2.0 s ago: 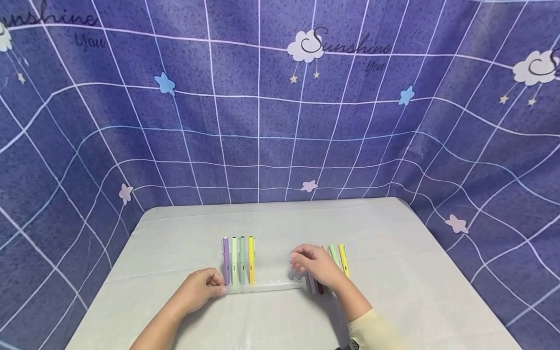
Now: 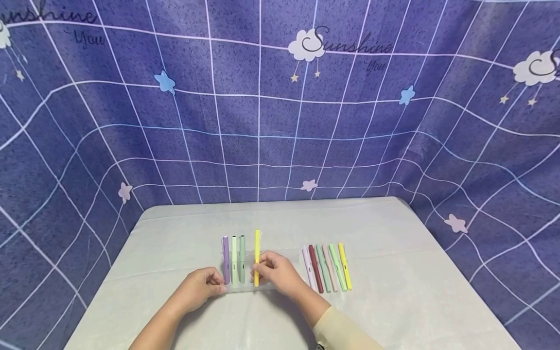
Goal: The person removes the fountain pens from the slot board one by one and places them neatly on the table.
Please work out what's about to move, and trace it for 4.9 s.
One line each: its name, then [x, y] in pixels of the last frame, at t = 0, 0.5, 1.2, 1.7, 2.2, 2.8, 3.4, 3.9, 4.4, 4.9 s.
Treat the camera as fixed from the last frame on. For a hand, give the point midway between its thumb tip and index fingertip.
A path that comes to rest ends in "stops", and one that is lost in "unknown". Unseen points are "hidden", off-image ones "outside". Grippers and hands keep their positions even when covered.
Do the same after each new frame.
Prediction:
yellow fountain pen: [257, 258] [271, 258] [285, 256] [297, 256] [312, 254] [330, 256] [353, 259] [352, 265] stops
right hand: [249, 267] [261, 267] [276, 266] [288, 265] [303, 261] [323, 262] [345, 264] [346, 270] [345, 270] [337, 253]

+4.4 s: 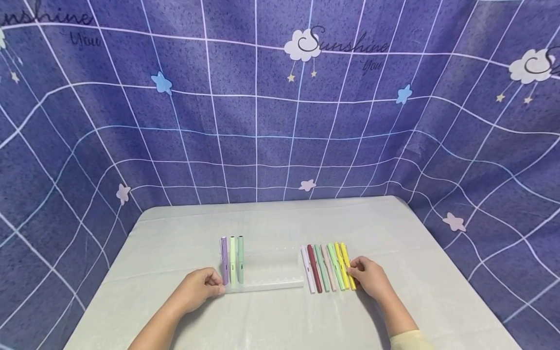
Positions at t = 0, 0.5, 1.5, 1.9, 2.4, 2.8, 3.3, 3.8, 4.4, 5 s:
sage green fountain pen: [241, 260] [241, 260] [241, 260] [241, 260] [241, 260] [239, 260] [243, 255] [252, 259] [263, 260] [275, 259]
right hand: [343, 269] [336, 253] [258, 265] [241, 266] [235, 268] [234, 271] [235, 264] [244, 268] [256, 267] [268, 266]

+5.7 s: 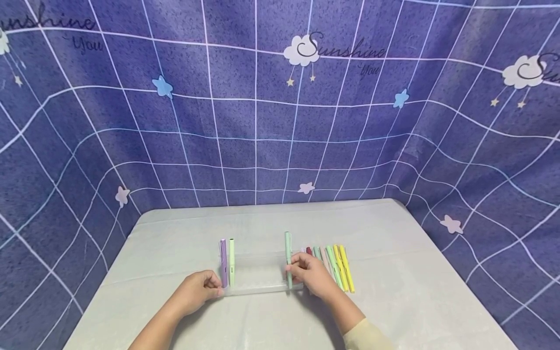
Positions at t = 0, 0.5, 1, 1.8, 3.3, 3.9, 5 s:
sage green fountain pen: [289, 260] [303, 258] [321, 258] [353, 260] [353, 269] stops
right hand: [281, 267] [296, 264] [313, 264] [345, 265] [345, 257] [275, 265] [232, 269]

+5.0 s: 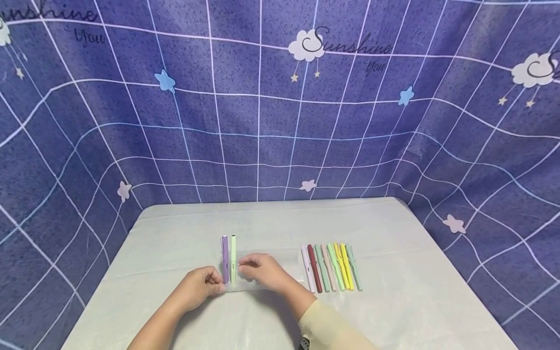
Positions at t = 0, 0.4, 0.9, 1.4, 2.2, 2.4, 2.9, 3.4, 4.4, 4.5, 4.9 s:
pale mint fountain pen: [234, 259] [234, 258] [235, 256] [241, 257] [260, 257] [264, 257] [277, 254] [285, 255] [306, 254] [309, 254] [320, 254]
right hand: [233, 266] [226, 272] [226, 267] [233, 267] [252, 268] [257, 268] [269, 266] [277, 265] [298, 264] [301, 263] [312, 263]

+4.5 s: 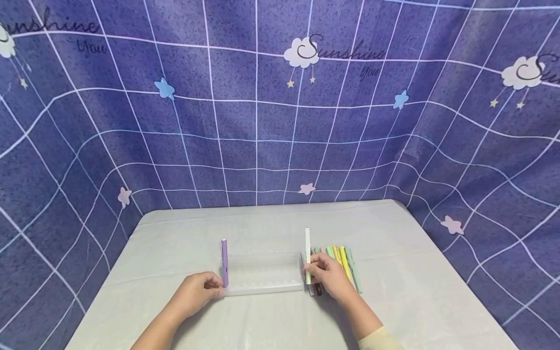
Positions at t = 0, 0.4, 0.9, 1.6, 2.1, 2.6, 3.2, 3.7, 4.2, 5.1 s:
pale mint fountain pen: [308, 257] [319, 256] [333, 257] [356, 258] [360, 266] stops
right hand: [300, 265] [311, 265] [325, 265] [348, 265] [355, 271] [354, 273] [351, 257] [313, 244] [288, 247] [244, 268]

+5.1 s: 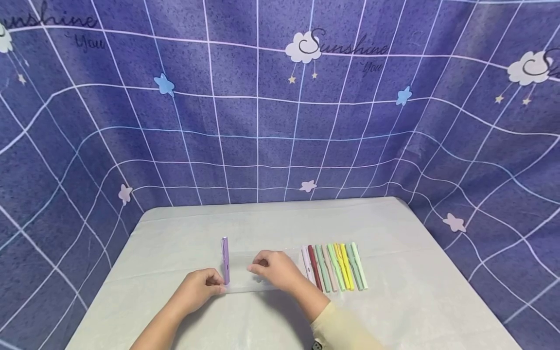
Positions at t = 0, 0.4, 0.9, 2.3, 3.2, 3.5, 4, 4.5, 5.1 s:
purple fountain pen: [226, 261] [226, 261] [226, 260] [227, 257] [239, 260] [245, 260] [255, 260] [267, 260] [283, 259]
right hand: [245, 266] [228, 269] [221, 268] [221, 266] [232, 270] [238, 270] [248, 269] [260, 269] [275, 267]

